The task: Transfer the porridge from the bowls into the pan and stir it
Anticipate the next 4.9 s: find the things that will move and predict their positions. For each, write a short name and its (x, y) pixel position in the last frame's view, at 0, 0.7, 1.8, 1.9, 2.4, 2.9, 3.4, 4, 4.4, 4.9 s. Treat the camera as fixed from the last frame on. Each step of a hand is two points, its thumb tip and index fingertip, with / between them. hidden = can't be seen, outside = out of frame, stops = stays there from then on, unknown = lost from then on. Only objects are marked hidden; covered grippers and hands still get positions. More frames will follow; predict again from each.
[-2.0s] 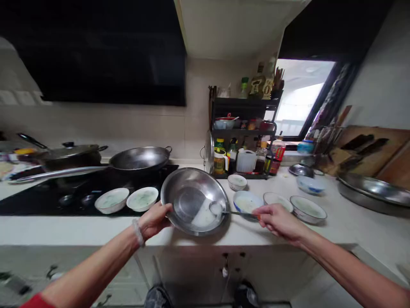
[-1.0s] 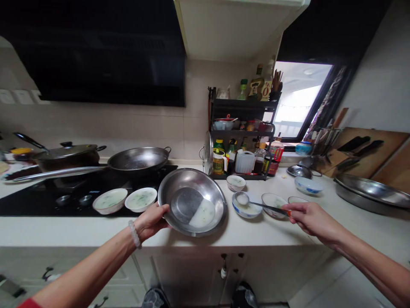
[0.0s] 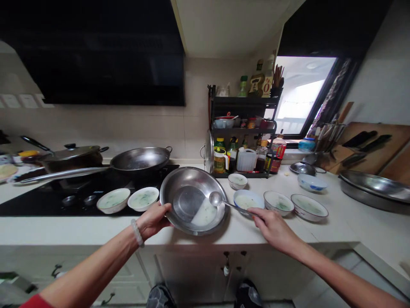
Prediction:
small metal ladle: (234, 207) (230, 211) (236, 210) (238, 210) (259, 202) (267, 203) (232, 207) (228, 211) stops
right hand: (254, 216)/(244, 211) (250, 216)/(241, 213) (259, 216)/(252, 212) (262, 216)/(255, 211) (286, 213)/(278, 206) (297, 222)/(281, 212) (252, 216)/(240, 211) (246, 213)/(238, 214) (248, 214)/(240, 211) (249, 215)/(241, 211)

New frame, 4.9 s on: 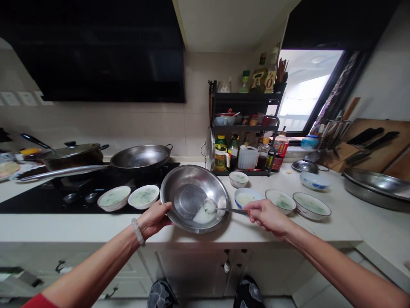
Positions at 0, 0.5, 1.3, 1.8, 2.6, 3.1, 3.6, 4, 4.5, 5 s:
small metal ladle: (231, 210) (232, 210) (232, 210) (232, 210) (255, 198) (271, 202) (237, 204) (230, 211) stops
right hand: (250, 213)/(242, 210) (252, 214)/(244, 210) (250, 212)/(241, 212) (253, 213)/(245, 210) (282, 207)/(273, 201) (300, 222)/(282, 211) (256, 214)/(244, 210) (247, 217)/(237, 216) (252, 216)/(243, 213) (253, 217)/(244, 212)

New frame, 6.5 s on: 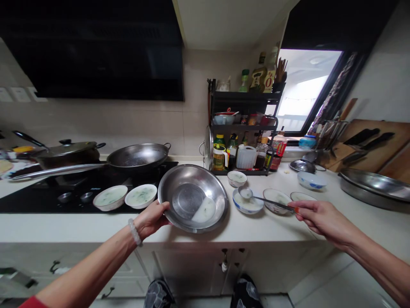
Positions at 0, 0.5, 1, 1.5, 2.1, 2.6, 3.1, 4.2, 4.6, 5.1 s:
small metal ladle: (269, 202) (272, 201) (240, 205) (226, 210) (231, 210) (232, 211) (233, 210) (269, 201) (238, 206) (228, 213)
right hand: (293, 210)/(286, 204) (296, 219)/(284, 211) (262, 214)/(254, 210) (243, 217)/(234, 215) (253, 216)/(244, 210) (254, 217)/(245, 211) (256, 217)/(248, 211) (296, 219)/(284, 210) (259, 216)/(250, 212) (247, 218)/(238, 217)

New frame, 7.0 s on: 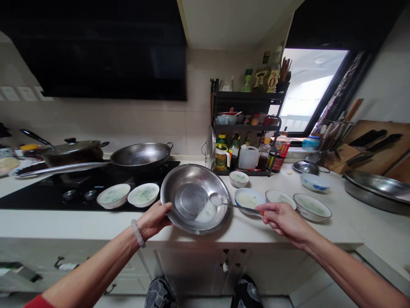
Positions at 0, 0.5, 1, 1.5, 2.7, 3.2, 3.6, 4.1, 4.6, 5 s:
small metal ladle: (238, 206) (270, 205) (272, 204) (240, 211) (234, 215) (234, 215) (246, 207) (272, 207) (266, 204) (235, 208)
right hand: (262, 215)/(254, 209) (293, 214)/(285, 212) (297, 223)/(286, 214) (260, 220)/(250, 215) (255, 220)/(247, 215) (255, 220)/(248, 216) (270, 214)/(263, 210) (295, 219)/(286, 214) (291, 219)/(282, 211) (253, 221)/(241, 214)

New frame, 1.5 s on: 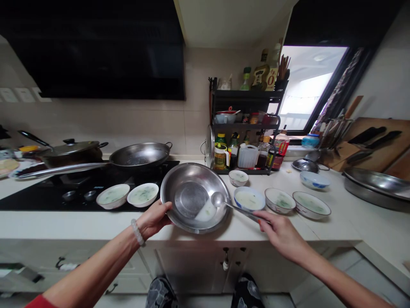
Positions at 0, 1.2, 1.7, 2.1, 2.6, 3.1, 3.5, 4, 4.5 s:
small metal ladle: (239, 210) (233, 214) (233, 214) (245, 205) (271, 205) (265, 202) (234, 206) (229, 216) (231, 214)
right hand: (259, 218)/(249, 214) (254, 218)/(246, 214) (254, 218)/(247, 214) (268, 212)/(262, 208) (294, 217)/(285, 212) (290, 216)/(281, 209) (252, 219)/(240, 213) (250, 220)/(242, 217) (251, 219)/(244, 215)

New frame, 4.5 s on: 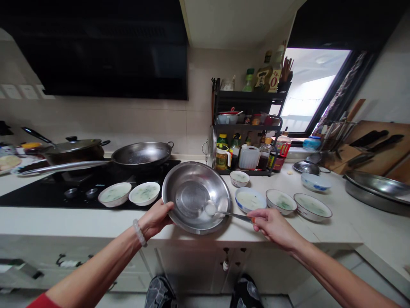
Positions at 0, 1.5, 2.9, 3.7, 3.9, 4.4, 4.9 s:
stainless steel basin: (197, 198) (197, 198) (196, 198) (195, 196) (195, 192) (212, 172) (230, 160)
small metal ladle: (233, 215) (258, 202) (233, 215) (270, 199) (273, 205) (277, 200) (292, 193)
left hand: (177, 209)/(177, 202) (177, 209)/(177, 202) (176, 209)/(176, 200) (174, 205)/(173, 200) (173, 200)/(171, 197) (185, 170)/(185, 166) (211, 151)/(214, 146)
right hand: (253, 220)/(245, 216) (282, 219)/(270, 211) (255, 219)/(247, 216) (295, 209)/(287, 205) (296, 214)/(286, 211) (306, 222)/(289, 210) (317, 215)/(306, 206)

